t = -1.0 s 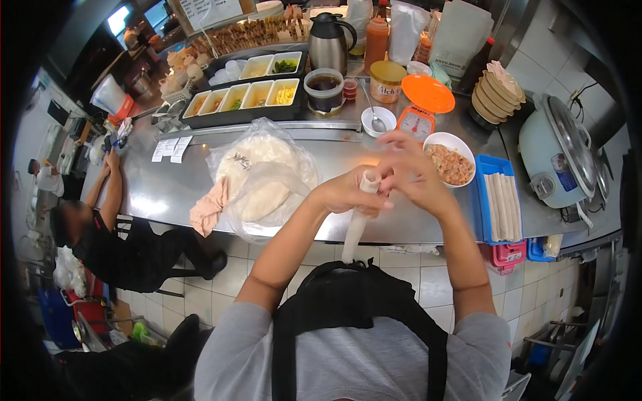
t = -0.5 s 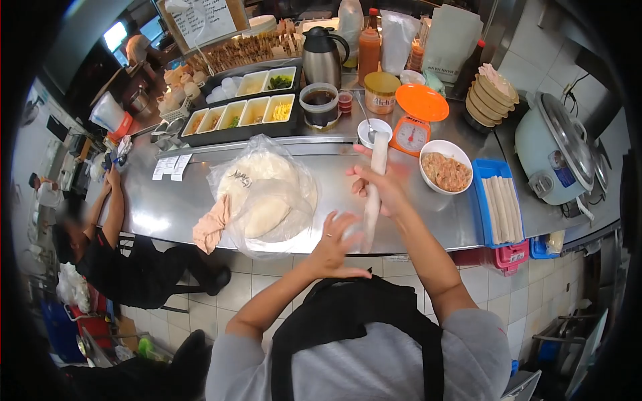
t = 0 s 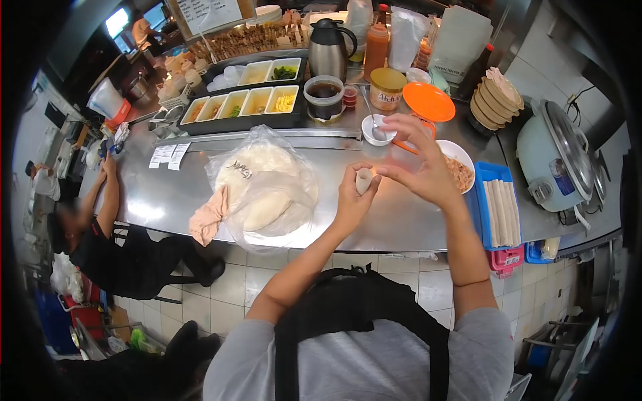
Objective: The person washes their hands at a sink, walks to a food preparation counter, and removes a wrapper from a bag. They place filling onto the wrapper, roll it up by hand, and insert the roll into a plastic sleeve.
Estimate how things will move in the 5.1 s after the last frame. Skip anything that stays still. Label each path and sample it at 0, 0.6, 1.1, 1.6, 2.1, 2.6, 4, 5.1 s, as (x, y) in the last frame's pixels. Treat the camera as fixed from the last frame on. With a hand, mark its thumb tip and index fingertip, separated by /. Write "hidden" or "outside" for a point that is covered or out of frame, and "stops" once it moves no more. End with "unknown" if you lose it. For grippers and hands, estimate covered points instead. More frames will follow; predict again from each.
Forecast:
rolled spring roll: (363, 186) (363, 178) (346, 170) (350, 168) (357, 196) (370, 170) (379, 191) (386, 195)
left hand: (376, 180)/(369, 167) (384, 178)/(373, 167) (364, 167)/(354, 156) (365, 165)/(355, 156) (383, 191)/(382, 180) (385, 167)/(378, 158) (390, 190)/(388, 178) (401, 195)/(399, 185)
right hand: (380, 170)/(380, 133) (370, 143)/(370, 138) (371, 145)/(377, 137) (367, 132)/(370, 131) (380, 177)/(378, 170) (386, 176)/(391, 167) (390, 192)/(389, 179) (394, 197)/(396, 183)

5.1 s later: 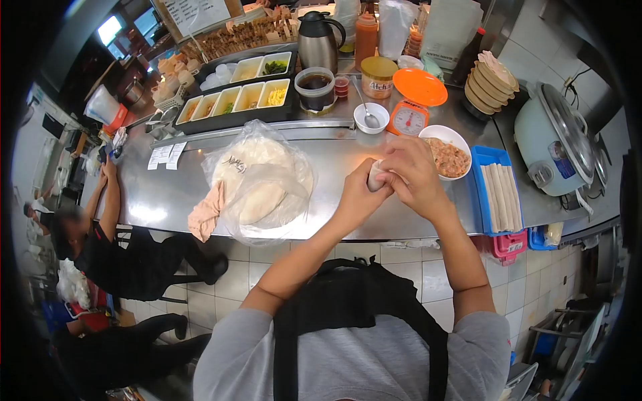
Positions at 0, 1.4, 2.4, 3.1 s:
rolled spring roll: (375, 179) (498, 197) hidden hidden
left hand: (392, 179)/(388, 169) (400, 219)/(401, 195) (264, 212)/(263, 205) (272, 206)/(265, 201)
right hand: (383, 180)/(384, 166) (490, 200)/(498, 186) (289, 215)/(282, 215) (286, 198)/(270, 185)

